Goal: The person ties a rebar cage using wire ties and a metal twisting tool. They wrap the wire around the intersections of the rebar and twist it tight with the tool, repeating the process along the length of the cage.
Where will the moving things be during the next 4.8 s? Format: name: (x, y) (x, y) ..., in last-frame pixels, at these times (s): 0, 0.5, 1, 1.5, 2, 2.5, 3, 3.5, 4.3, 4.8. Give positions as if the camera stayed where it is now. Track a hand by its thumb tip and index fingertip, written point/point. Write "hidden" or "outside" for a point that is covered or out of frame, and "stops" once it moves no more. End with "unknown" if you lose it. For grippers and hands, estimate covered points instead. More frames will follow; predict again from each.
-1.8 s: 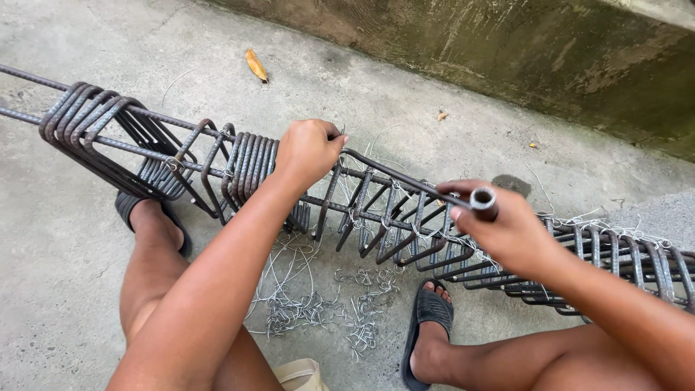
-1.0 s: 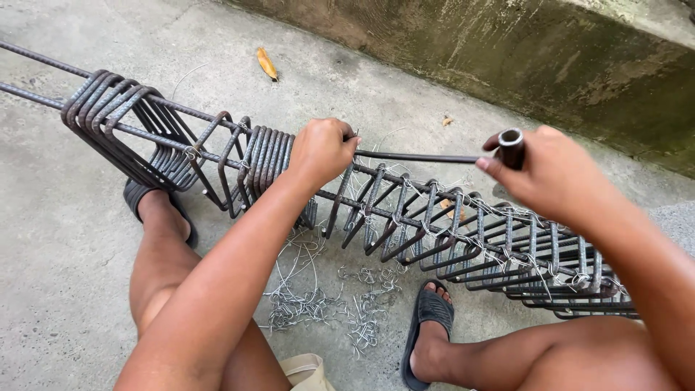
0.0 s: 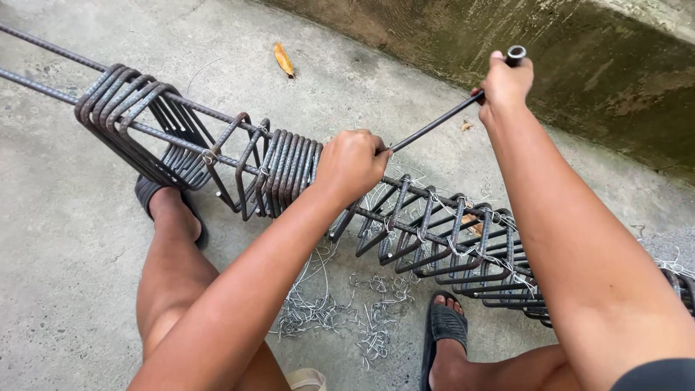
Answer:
metal T-handled twisting hook: (456, 110) (393, 78) (311, 102) (229, 96) (327, 230) (355, 254) (373, 256) (365, 268) (470, 221) (469, 166)
left hand: (385, 152)/(376, 153) (383, 159)/(380, 162) (385, 160)/(377, 170) (385, 223)/(373, 222) outside (346, 213)/(344, 199) (361, 210)/(347, 214) (357, 223)/(346, 223) (365, 215)/(354, 221) (357, 216)/(344, 218)
right hand: (499, 54)/(507, 55) outside (232, 32)/(228, 40) (199, 97)/(205, 102) (257, 292)/(269, 285) (323, 340)/(335, 329) (358, 345)/(351, 342) (361, 333)/(360, 292) (513, 259)/(496, 234) (526, 178)/(514, 168)

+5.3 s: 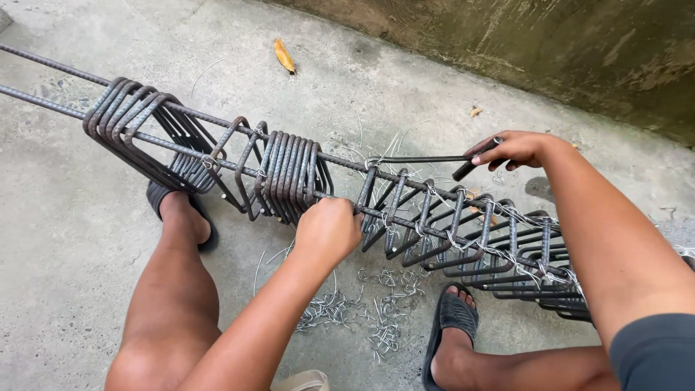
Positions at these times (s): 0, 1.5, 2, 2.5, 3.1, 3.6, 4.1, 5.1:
metal T-handled twisting hook: (437, 159) (519, 220) (414, 198) (424, 178) (417, 197) (422, 188) (430, 190) (537, 125)
left hand: (355, 220)/(340, 224) (370, 193)/(350, 186) (372, 183)/(359, 198) (372, 186)/(361, 200) (375, 186)/(362, 200) (373, 185)/(360, 200) (376, 185)/(363, 199) (373, 183)/(354, 182)
right hand: (477, 163)/(467, 159) (517, 333)/(551, 362) (421, 270)/(441, 294) (416, 248)/(430, 276) (422, 234)/(432, 254) (420, 227)/(424, 256) (424, 230)/(434, 250) (550, 172)/(550, 185)

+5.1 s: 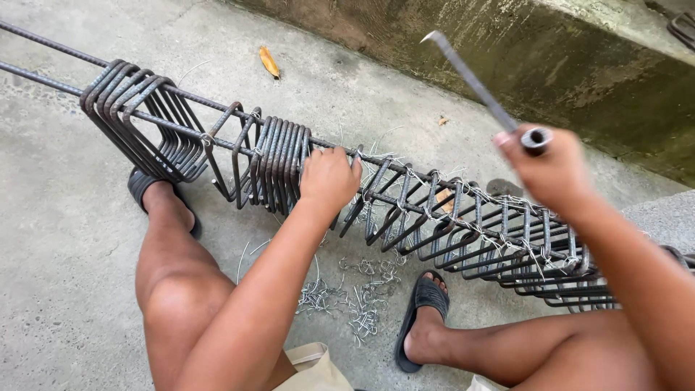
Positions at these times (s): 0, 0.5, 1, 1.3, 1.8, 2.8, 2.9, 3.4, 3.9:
metal T-handled twisting hook: (491, 103) (583, 83) (590, 91) (583, 78) (568, 76) (580, 92) (579, 91) (575, 92) (569, 106)
left hand: (356, 162)/(338, 162) (375, 173)/(356, 178) (375, 164)/(358, 171) (376, 169)/(362, 180) (382, 166)/(363, 181) (403, 182)/(382, 185) (402, 170)/(377, 179) (376, 170)/(358, 177) (365, 149)/(342, 159)
right hand: (502, 141)/(503, 153) (577, 105)/(576, 125) (596, 110)/(596, 131) (597, 104)/(595, 126) (582, 101)/(584, 122) (599, 117)/(599, 138) (598, 118)/(600, 138) (594, 118)/(593, 138) (596, 123)/(600, 136)

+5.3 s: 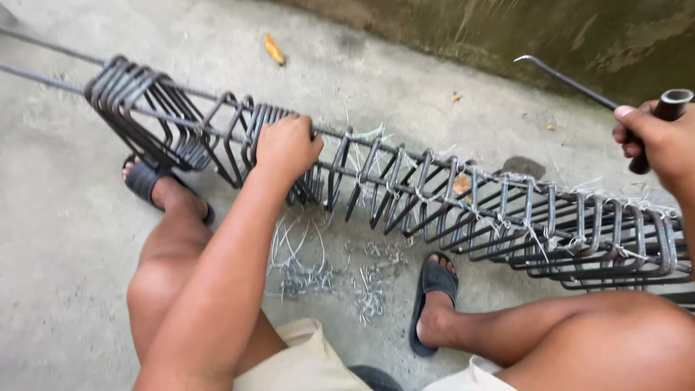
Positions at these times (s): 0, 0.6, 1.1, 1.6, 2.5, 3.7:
metal T-handled twisting hook: (595, 96) (574, 108) (568, 115) (556, 97) (303, 119) (369, 107)
left hand: (315, 136)/(303, 137) (287, 129)/(250, 105) (295, 141)/(268, 81) (223, 59)/(201, 51) (241, 178)/(230, 186) (198, 162)/(200, 159)
right hand: (625, 111)/(632, 127) (598, 117)/(609, 134) (592, 126)/(608, 152) (601, 118)/(585, 105) (308, 116)/(302, 100) (387, 77)/(392, 70)

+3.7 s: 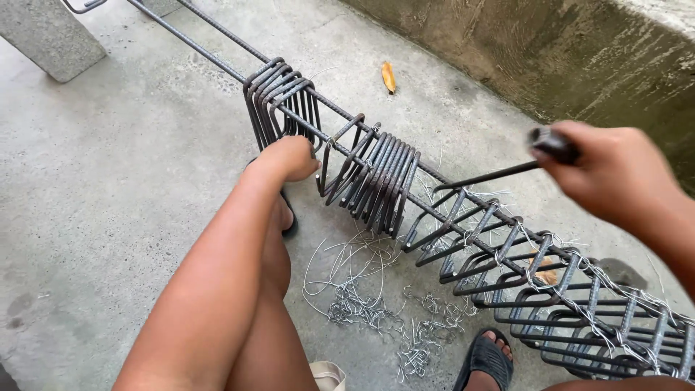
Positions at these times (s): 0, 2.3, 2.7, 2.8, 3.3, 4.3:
metal T-handled twisting hook: (505, 173) hidden (667, 308) (660, 296) (658, 271) (636, 260)
left hand: (309, 169)/(309, 166) (395, 297)/(396, 290) (394, 296)/(394, 290) (397, 292)/(395, 289) (393, 297)/(395, 294) (410, 318)/(415, 320)

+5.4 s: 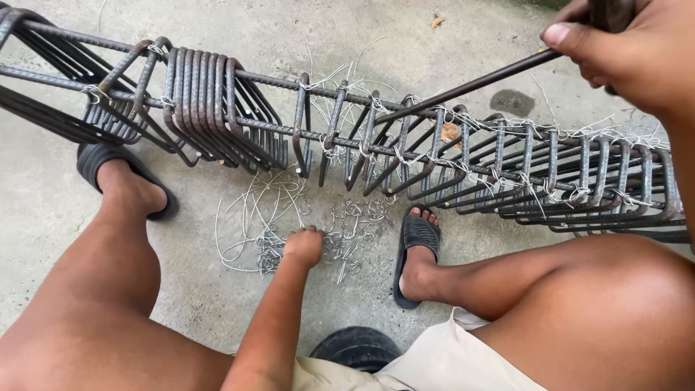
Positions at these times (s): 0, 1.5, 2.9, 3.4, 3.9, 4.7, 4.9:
metal T-handled twisting hook: (505, 73) (530, 145) stops
bent silver wire tie: hidden hidden hidden (299, 221) (341, 219) (389, 130) (379, 97)
left hand: (315, 244)/(317, 239) (306, 245)/(307, 245) (301, 229)/(301, 227) (297, 228)/(291, 229) (341, 240)/(322, 216) (386, 191)/(372, 133) (363, 121)/(359, 96)
right hand: (555, 37)/(556, 33) (598, 138)/(603, 127) (584, 67)/(576, 63) (523, 89)/(511, 91) (388, 226)/(369, 206) (395, 124)/(383, 120) (384, 97)/(373, 103)

